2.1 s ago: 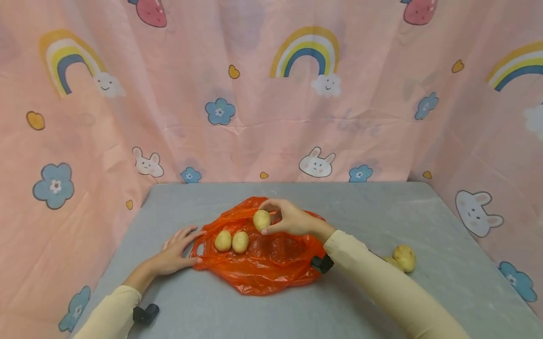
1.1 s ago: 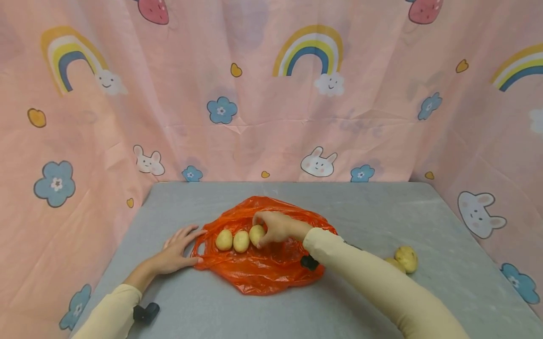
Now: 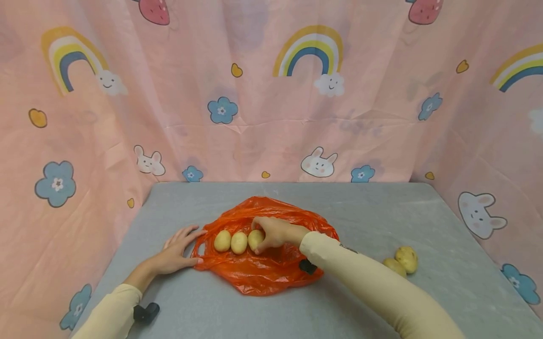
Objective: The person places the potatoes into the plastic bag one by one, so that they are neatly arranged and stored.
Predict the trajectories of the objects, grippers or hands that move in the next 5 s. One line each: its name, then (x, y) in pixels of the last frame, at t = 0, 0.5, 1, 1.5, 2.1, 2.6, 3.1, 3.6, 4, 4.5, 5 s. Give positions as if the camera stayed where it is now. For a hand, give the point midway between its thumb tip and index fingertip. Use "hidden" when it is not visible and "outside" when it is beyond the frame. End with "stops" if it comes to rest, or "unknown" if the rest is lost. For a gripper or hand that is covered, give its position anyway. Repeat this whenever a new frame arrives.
right hand: (261, 241) (260, 238) (264, 232) (275, 229) (290, 231) (309, 232) (323, 229) (353, 232) (371, 228) (388, 230) (400, 238)

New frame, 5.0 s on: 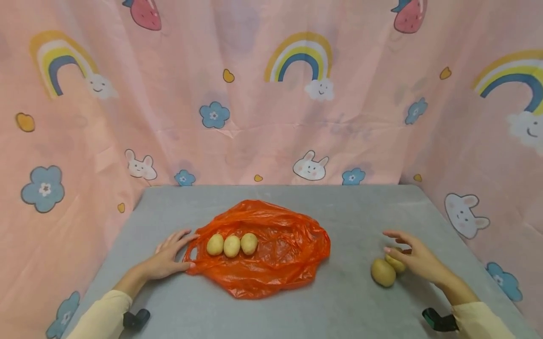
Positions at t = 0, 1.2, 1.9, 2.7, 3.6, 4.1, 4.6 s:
blemished yellow potato: (395, 262) (396, 258) (395, 256) (395, 256) (397, 251) (392, 240) (379, 230)
right hand: (389, 239) (403, 253) (397, 252) (398, 254) (401, 248) (394, 238) (382, 227)

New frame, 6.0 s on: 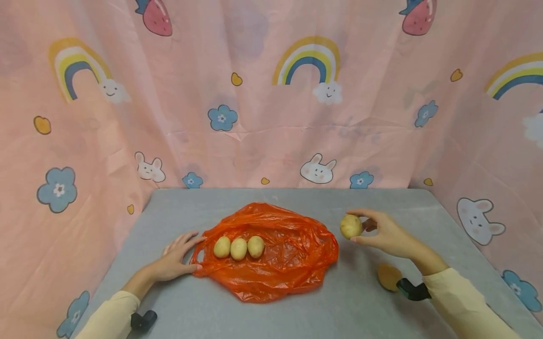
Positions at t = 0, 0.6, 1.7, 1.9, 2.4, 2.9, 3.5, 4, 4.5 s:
blemished yellow potato: (351, 227) (338, 228) (309, 227) (303, 227) (292, 231) (282, 230) (272, 229) (272, 238) (274, 246)
right hand: (354, 225) (341, 227) (314, 226) (307, 227) (296, 230) (285, 230) (277, 229) (277, 238) (279, 244)

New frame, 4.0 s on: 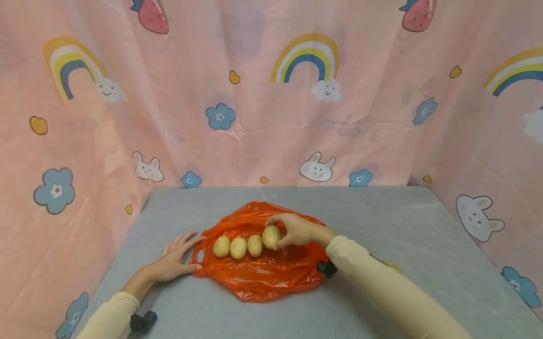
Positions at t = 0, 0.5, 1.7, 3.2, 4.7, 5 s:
right hand: (277, 237) (279, 243) (279, 243) (307, 235) (356, 245) (368, 248)

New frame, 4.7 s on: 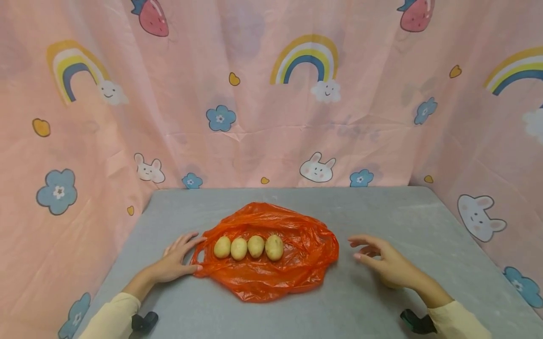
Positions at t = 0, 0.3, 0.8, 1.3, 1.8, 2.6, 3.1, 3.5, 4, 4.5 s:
brownish potato: (390, 281) (390, 281) (390, 281) (391, 275) (394, 275) (392, 271) (389, 271) (388, 270) (384, 265) (374, 260)
right hand: (357, 245) (369, 248) (383, 254) (388, 264) (394, 269) (391, 266) (390, 265) (389, 267) (384, 262) (376, 258)

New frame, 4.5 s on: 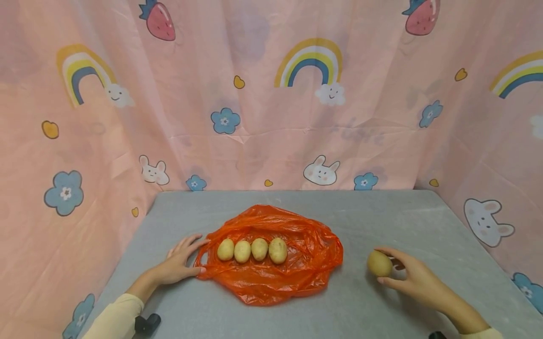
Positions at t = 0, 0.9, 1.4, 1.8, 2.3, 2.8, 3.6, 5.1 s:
brownish potato: (379, 264) (358, 253) (349, 252) (339, 250) (326, 248) (316, 250) (304, 249) (297, 249)
right hand: (381, 262) (359, 253) (350, 252) (341, 248) (329, 248) (319, 251) (307, 249) (302, 249)

